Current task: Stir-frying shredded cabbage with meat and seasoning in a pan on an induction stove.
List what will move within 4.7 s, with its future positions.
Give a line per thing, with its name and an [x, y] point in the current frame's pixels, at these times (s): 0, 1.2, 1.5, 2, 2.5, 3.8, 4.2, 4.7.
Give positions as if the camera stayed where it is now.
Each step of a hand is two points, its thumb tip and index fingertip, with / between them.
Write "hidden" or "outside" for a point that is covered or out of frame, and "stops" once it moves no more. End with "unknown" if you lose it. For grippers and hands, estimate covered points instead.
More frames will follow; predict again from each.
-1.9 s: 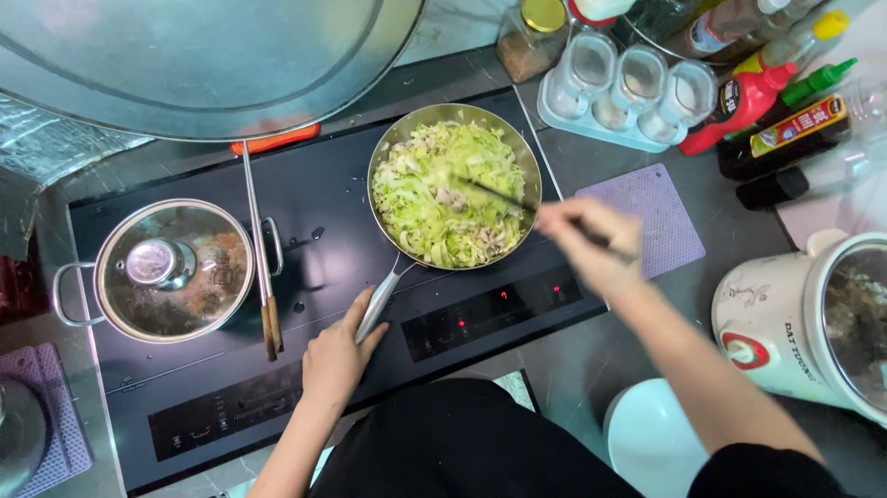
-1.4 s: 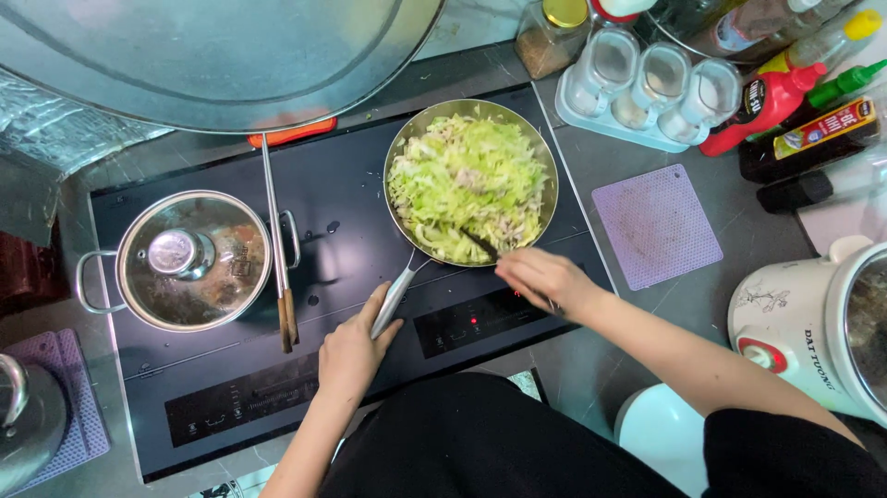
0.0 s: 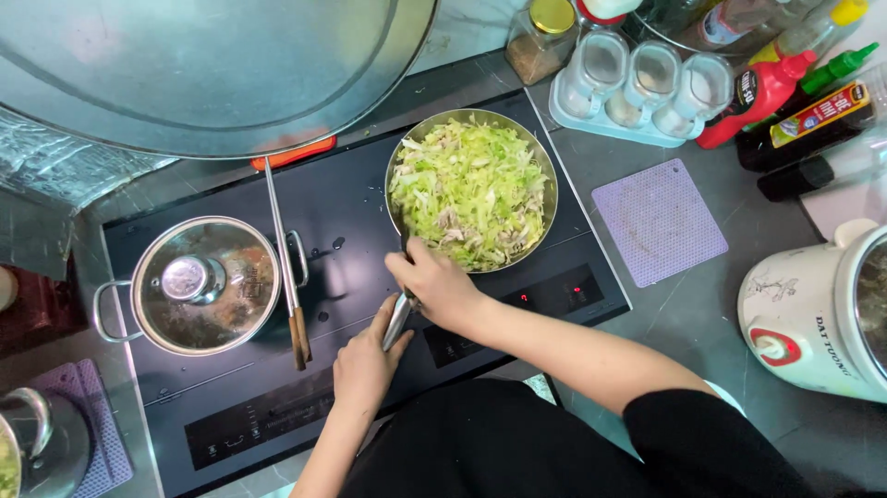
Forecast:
pair of black chopsticks: [409, 260] [579, 238] [567, 247] [526, 272] [484, 257] [570, 207] [581, 236] [548, 225]
left hand: [410, 337]/[394, 295] [396, 263]/[389, 257] [384, 238]/[383, 235] [393, 238]/[388, 234] [402, 239]/[389, 225] [415, 326]/[393, 300] stops
right hand: [412, 285]/[401, 275] [602, 223]/[599, 233] [582, 236]/[579, 242] [528, 265]/[526, 267] [488, 249]/[488, 252] [565, 197]/[568, 207] [579, 219]/[579, 233] [541, 203]/[550, 222]

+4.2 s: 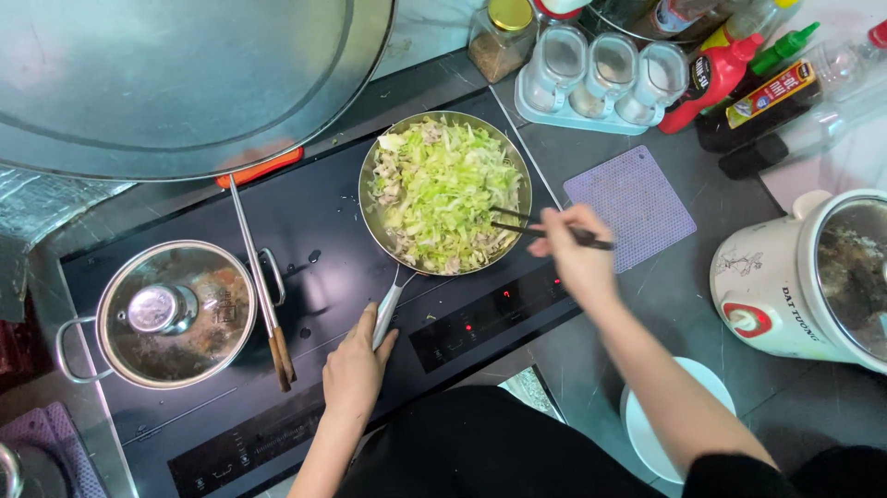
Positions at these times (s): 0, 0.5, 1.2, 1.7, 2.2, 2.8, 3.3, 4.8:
pair of black chopsticks: [552, 231] [518, 223] [531, 207] [540, 196] [507, 73] [504, 135] [461, 92] [482, 201]
left hand: [394, 334]/[373, 305] [393, 336]/[371, 306] [392, 334]/[371, 307] [393, 334]/[370, 304] [394, 336]/[371, 306] [397, 339]/[375, 304] [401, 359]/[379, 319] [401, 338]/[379, 306]
right hand: [548, 214]/[549, 228] [510, 202]/[519, 220] [377, 184]/[370, 173] [542, 184]/[545, 194] [532, 44]/[532, 56] [518, 119]/[516, 129] [456, 74]/[461, 89] [467, 191]/[463, 191]

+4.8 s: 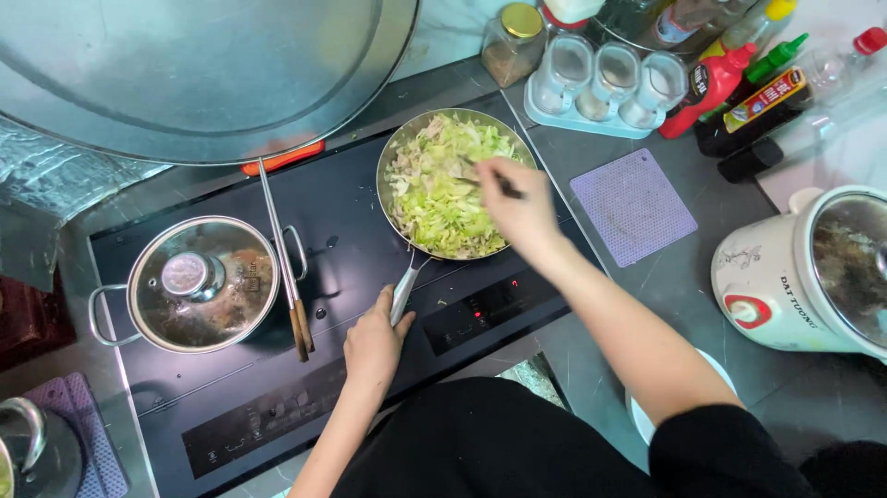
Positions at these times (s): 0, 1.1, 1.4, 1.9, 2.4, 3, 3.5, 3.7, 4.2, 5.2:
pair of black chopsticks: [492, 181] [512, 193] [430, 238] [482, 202] [528, 171] [563, 189] [517, 192] [533, 197] [429, 240] [590, 207]
shredded cabbage with meat: [450, 187] [451, 175] [455, 169] [464, 172] [455, 181] [459, 181] [443, 180] [449, 181] [451, 177] [459, 177]
right hand: [478, 171]/[475, 172] [507, 175]/[506, 184] [427, 249]/[424, 238] [378, 181]/[377, 168] [527, 157]/[528, 169] [564, 179]/[559, 181] [516, 180]/[511, 188] [534, 180]/[534, 192] [422, 258]/[419, 244] [609, 187]/[599, 199]

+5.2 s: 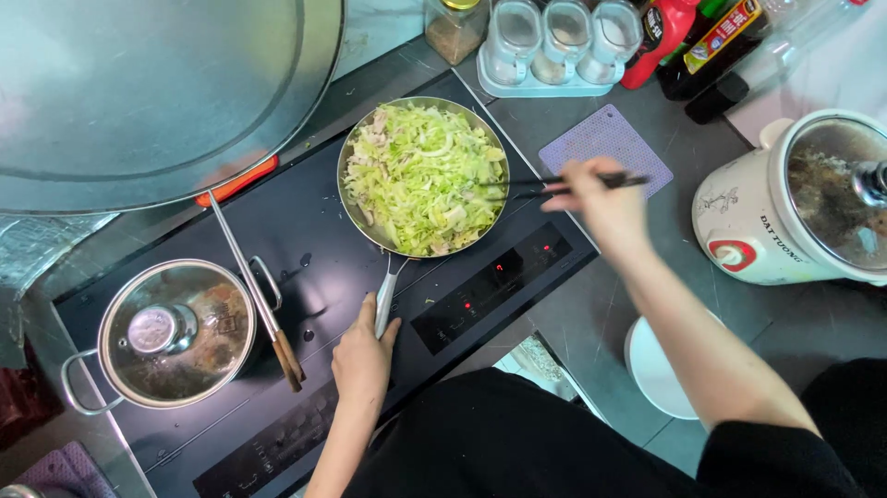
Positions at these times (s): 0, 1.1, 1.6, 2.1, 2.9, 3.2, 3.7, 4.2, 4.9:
pair of black chopsticks: [561, 185] [511, 212] [370, 218] [512, 166] [406, 98] [478, 90] [434, 67] [411, 93] [424, 82]
right hand: [577, 161]/[569, 175] [517, 203]/[512, 206] [379, 243]/[365, 234] [514, 156]/[509, 155] [398, 86]/[398, 92] [478, 84]/[476, 88] [434, 48]/[433, 51] [406, 90]/[404, 98] [423, 62]/[420, 64]

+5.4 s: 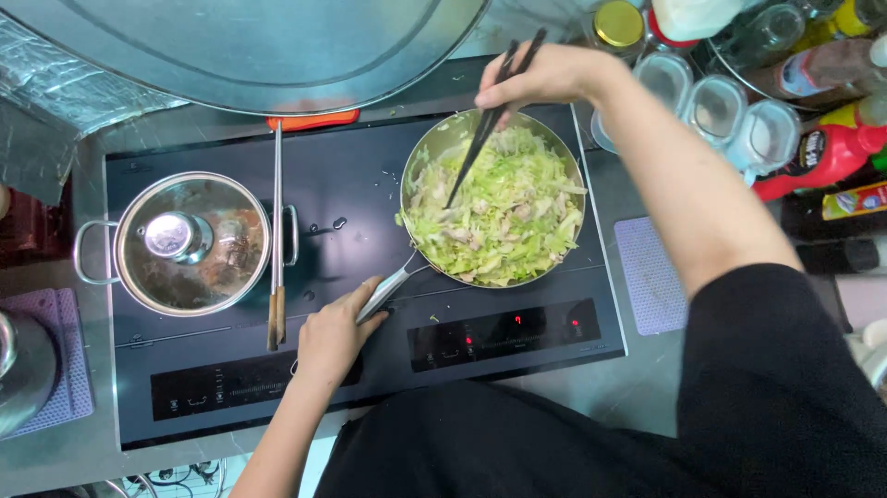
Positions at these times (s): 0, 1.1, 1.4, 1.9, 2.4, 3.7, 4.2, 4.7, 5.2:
pair of black chopsticks: [492, 113] [500, 327] [471, 323] [493, 376] [451, 351] [528, 321] [550, 310] [530, 314] [552, 297]
shredded cabbage with meat: [495, 205] [494, 241] [491, 230] [482, 263] [481, 264] [497, 231] [493, 232] [500, 228] [499, 211]
left hand: [385, 317]/[378, 277] [407, 180]/[417, 164] [394, 294]/[385, 264] [385, 280]/[382, 270] [373, 318]/[363, 293] [380, 324]/[370, 293] stops
right hand: [482, 101]/[484, 105] [508, 320]/[506, 309] [474, 320]/[472, 312] [474, 355]/[472, 346] [454, 351]/[455, 344] [527, 332]/[522, 321] [545, 306]/[539, 293] [526, 314]/[527, 306] [551, 283]/[547, 290]

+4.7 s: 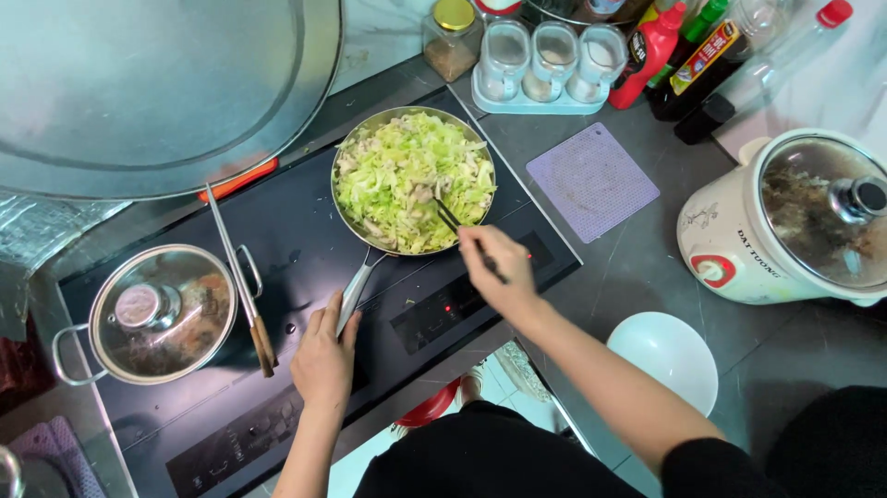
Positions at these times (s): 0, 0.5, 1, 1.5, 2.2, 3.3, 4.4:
pair of black chopsticks: [468, 239] [484, 227] [518, 194] [487, 205] [410, 211] [404, 158] [391, 130]
shredded cabbage with meat: [414, 181] [414, 178] [417, 181] [405, 181] [402, 181] [402, 189] [424, 198]
right hand: [464, 240]/[463, 235] [478, 216]/[479, 225] [507, 180]/[506, 183] [488, 195]/[484, 197] [404, 215]/[404, 213] [408, 145]/[408, 156] [387, 112]/[389, 117]

